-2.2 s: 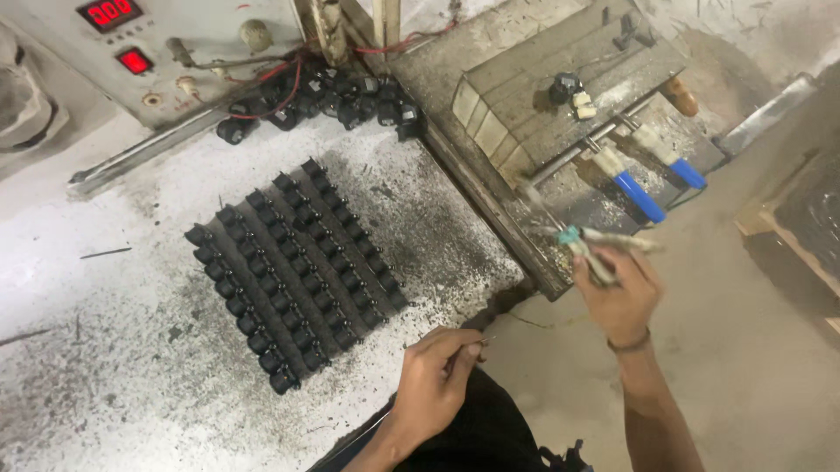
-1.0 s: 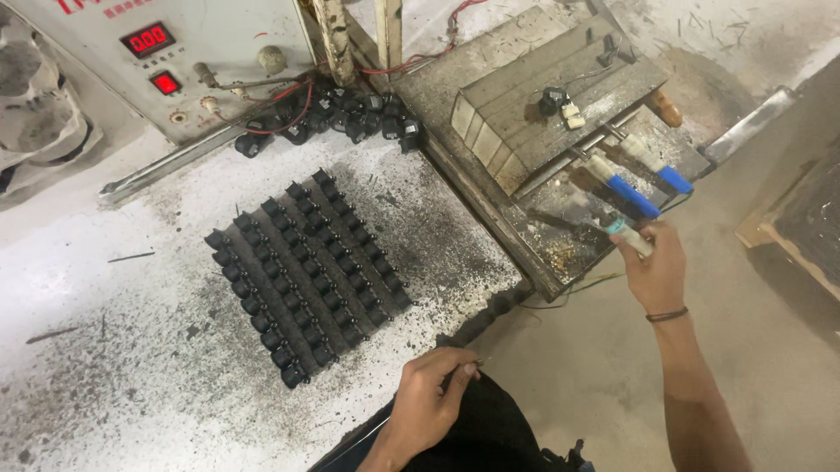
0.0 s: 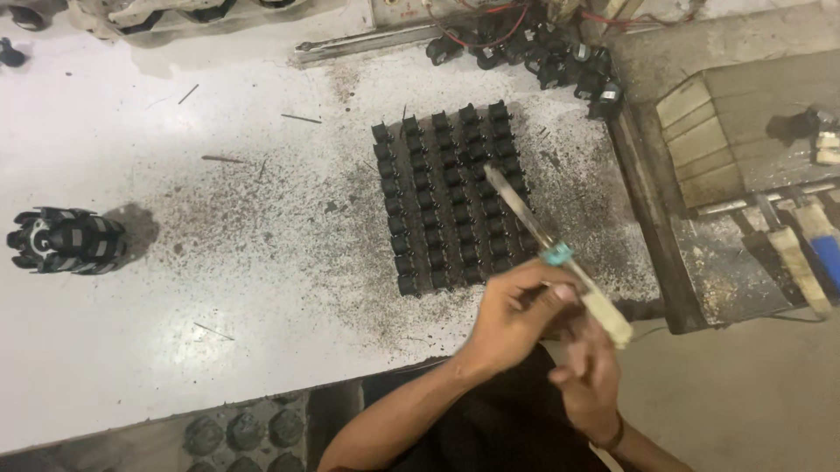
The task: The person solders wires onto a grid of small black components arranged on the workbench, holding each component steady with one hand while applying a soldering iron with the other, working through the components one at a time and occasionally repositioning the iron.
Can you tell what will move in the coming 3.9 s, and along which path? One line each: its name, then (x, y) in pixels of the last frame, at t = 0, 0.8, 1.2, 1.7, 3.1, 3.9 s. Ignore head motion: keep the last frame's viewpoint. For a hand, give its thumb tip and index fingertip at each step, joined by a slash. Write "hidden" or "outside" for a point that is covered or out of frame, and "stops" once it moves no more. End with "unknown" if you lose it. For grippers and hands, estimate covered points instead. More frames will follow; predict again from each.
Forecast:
soldering iron with cream handle and teal collar: (562, 258) (562, 312) (552, 313) (560, 314) (569, 265) (547, 245)
thin solder wire: (545, 313) (473, 261) (476, 262) (389, 324) (455, 202) (465, 219)
left hand: (564, 295)/(576, 290) (450, 276)/(461, 257) (454, 279)/(465, 259) (468, 286)/(469, 266) (434, 215)/(438, 206) (444, 237)/(453, 219)
right hand: (556, 369)/(580, 299) (557, 315)/(561, 287) (546, 318)/(542, 285) (553, 320)/(548, 288) (570, 261)/(567, 237) (532, 246)/(530, 223)

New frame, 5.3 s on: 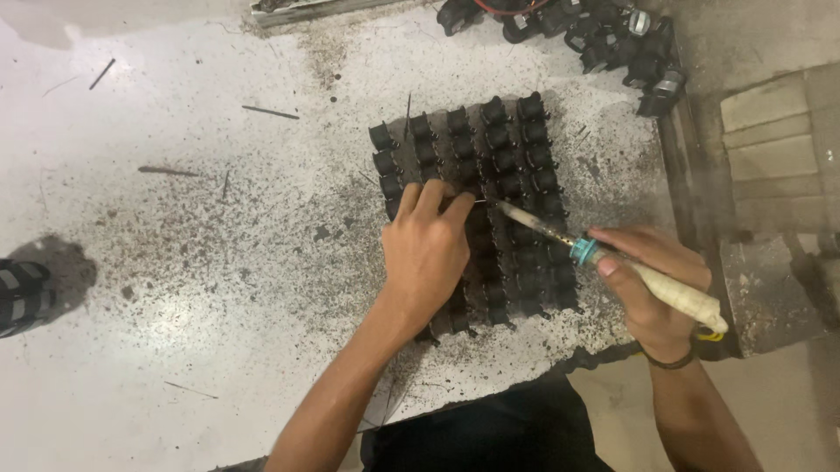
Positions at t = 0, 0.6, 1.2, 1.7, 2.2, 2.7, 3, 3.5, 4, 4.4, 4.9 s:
soldering iron with cream handle and teal collar: (601, 258) (601, 240) (588, 224) (606, 207) (586, 196) (575, 185) (587, 174) (574, 161) (588, 156) (538, 164) (522, 160)
thin solder wire: (480, 201) (393, 394) (384, 365) (397, 372) (376, 346) (384, 341) (363, 346) (383, 319) (389, 310) (369, 312) (376, 310)
left hand: (450, 220)/(468, 197) (465, 234)/(476, 218) (456, 192)/(468, 179) (463, 207)/(469, 200) (446, 168)/(458, 154) (458, 176)/(466, 152) (413, 118)/(425, 100) (445, 146)/(455, 133) (421, 123)/(434, 108) (399, 144)/(409, 132) (411, 149)/(423, 137)
right hand: (605, 262)/(602, 234) (589, 238)/(587, 210) (585, 221)/(584, 192) (600, 202)/(599, 170) (584, 197)/(582, 166) (566, 189)/(565, 157) (583, 170)/(583, 141) (567, 163)/(566, 132) (578, 158)/(578, 125) (538, 164)/(531, 137) (513, 159)/(509, 130)

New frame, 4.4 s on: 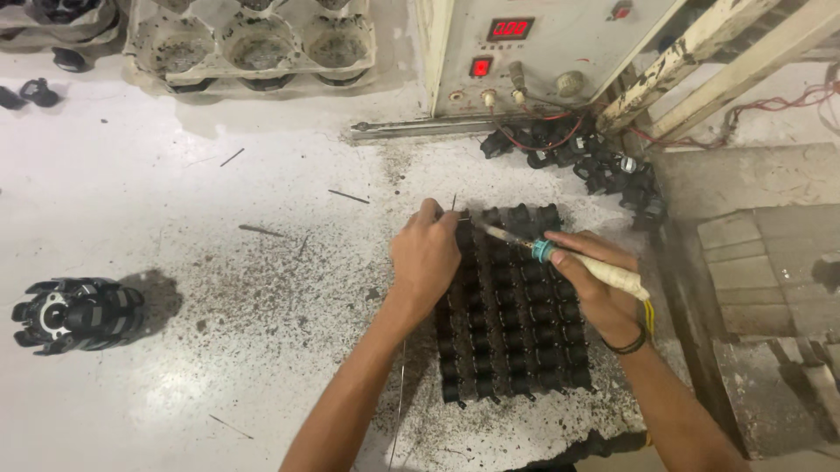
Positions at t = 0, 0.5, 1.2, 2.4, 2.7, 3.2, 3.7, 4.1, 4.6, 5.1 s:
soldering iron with cream handle and teal collar: (556, 256) (546, 250) (558, 283) (569, 297) (563, 308) (550, 302) (565, 338) (551, 334) (577, 358) (563, 363)
thin solder wire: (403, 370) (407, 371) (468, 245) (393, 429) (393, 436) (396, 440) (393, 450) (394, 455) (388, 466) (423, 418)
left hand: (446, 230)/(454, 223) (454, 236)/(464, 228) (448, 257)/(456, 247) (431, 253)/(445, 243) (452, 278)/(462, 266) (457, 273)/(467, 263) (457, 298)/(464, 285) (463, 305)/(470, 294) (446, 307)/(456, 294) (464, 326)/(473, 312)
right hand: (557, 255)/(552, 235) (539, 249)/(536, 228) (556, 282)/(553, 260) (567, 290)/(567, 266) (563, 306)/(562, 282) (543, 301)/(541, 276) (564, 341)/(564, 313) (544, 336)/(542, 309) (574, 356)/(572, 327) (553, 358)/(552, 331)

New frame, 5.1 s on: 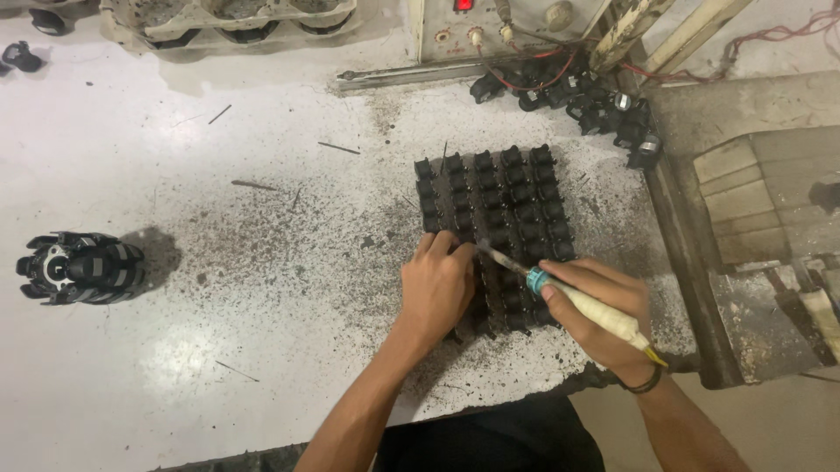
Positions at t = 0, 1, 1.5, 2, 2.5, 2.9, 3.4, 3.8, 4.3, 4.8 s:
soldering iron with cream handle and teal collar: (554, 290) (571, 319) (554, 319) (587, 326) (573, 342) (557, 349) (589, 369) (578, 371) (560, 378) (589, 409)
thin solder wire: (421, 354) (481, 269) hidden hidden hidden hidden hidden hidden hidden hidden
left hand: (459, 267)/(467, 253) (464, 278)/(469, 273) (467, 288)/(471, 276) (425, 287)/(435, 268) (462, 304)/(472, 286) (472, 309)/(477, 296) (456, 334)/(462, 312) (471, 328)/(478, 311) (478, 319)/(483, 308) (468, 352)/(474, 336)
right hand: (544, 285)/(543, 260) (566, 316)/(568, 290) (545, 316)/(545, 289) (584, 320)/(579, 300) (568, 338)/(567, 311) (545, 344)/(542, 316) (586, 363)/(585, 335) (571, 366)/(571, 340) (549, 375)/(551, 346) (583, 406)/(582, 376)

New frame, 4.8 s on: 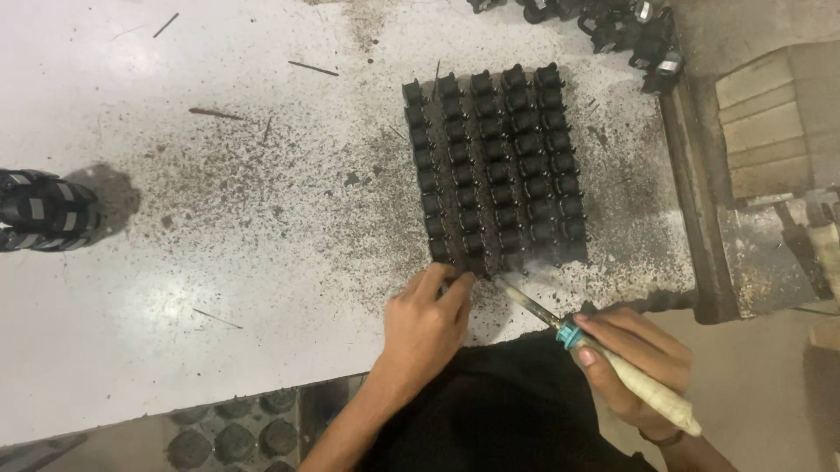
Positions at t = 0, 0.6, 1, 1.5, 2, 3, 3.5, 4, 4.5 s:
soldering iron with cream handle and teal collar: (589, 349) (566, 349) (591, 333) (548, 349) (531, 357) (546, 319) (522, 331) (552, 290) (524, 293)
thin solder wire: hidden hidden hidden hidden hidden (445, 261) (437, 246) (428, 228) hidden
left hand: (463, 295)/(470, 278) (478, 288)/(483, 276) (407, 286)/(413, 269) (432, 296)/(436, 284) (443, 300)/(445, 284) (431, 280)/(432, 262) (438, 280)/(442, 262) (402, 264)/(408, 236) (435, 256)/(437, 241)
right hand: (583, 346)/(584, 316) (552, 343)/(555, 319) (584, 325)/(579, 297) (536, 340)/(534, 314) (516, 347)/(515, 320) (539, 315)/(539, 288) (503, 320)/(509, 293) (547, 287)/(547, 258) (509, 301)/(498, 292)

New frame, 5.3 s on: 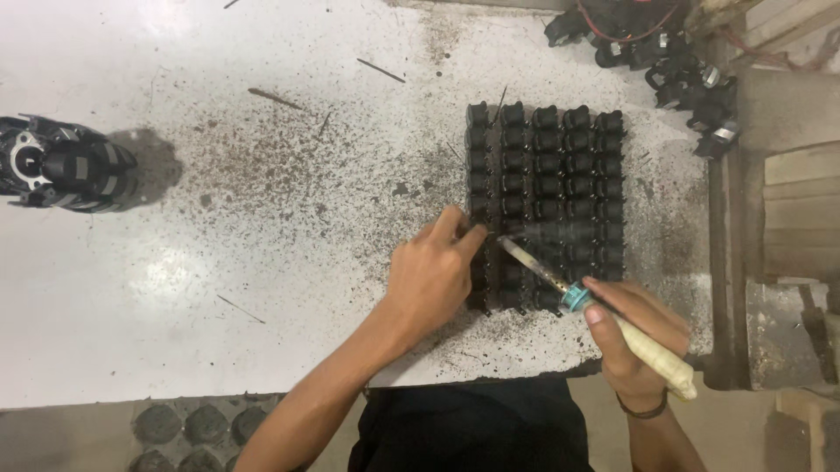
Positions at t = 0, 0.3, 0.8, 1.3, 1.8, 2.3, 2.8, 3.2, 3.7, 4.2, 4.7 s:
soldering iron with cream handle and teal collar: (592, 311) (579, 308) (559, 312) (585, 280) (564, 279) (595, 263) (582, 250) (567, 244) (591, 226) (581, 217) (572, 211)
thin solder wire: hidden hidden hidden (370, 364) (373, 368) (386, 370) (386, 343) (388, 351) (384, 346) (396, 342) (399, 344)
left hand: (459, 249)/(479, 223) (461, 256)/(472, 243) (474, 253)/(481, 239) (456, 218)/(479, 201) (467, 235)/(475, 221) (452, 215)/(472, 202) (460, 207)/(473, 191) (468, 204)/(477, 191) (449, 167)/(463, 154) (464, 180)/(472, 168) (472, 180)/(478, 171)
right hand: (591, 305)/(596, 280) (575, 300)/(580, 274) (546, 306)/(554, 279) (582, 275)/(587, 251) (551, 273)/(560, 246) (592, 254)/(596, 228) (574, 244)/(582, 218) (557, 235)/(562, 212) (589, 220)/(590, 196) (576, 211)/(580, 187) (561, 202)/(566, 181)

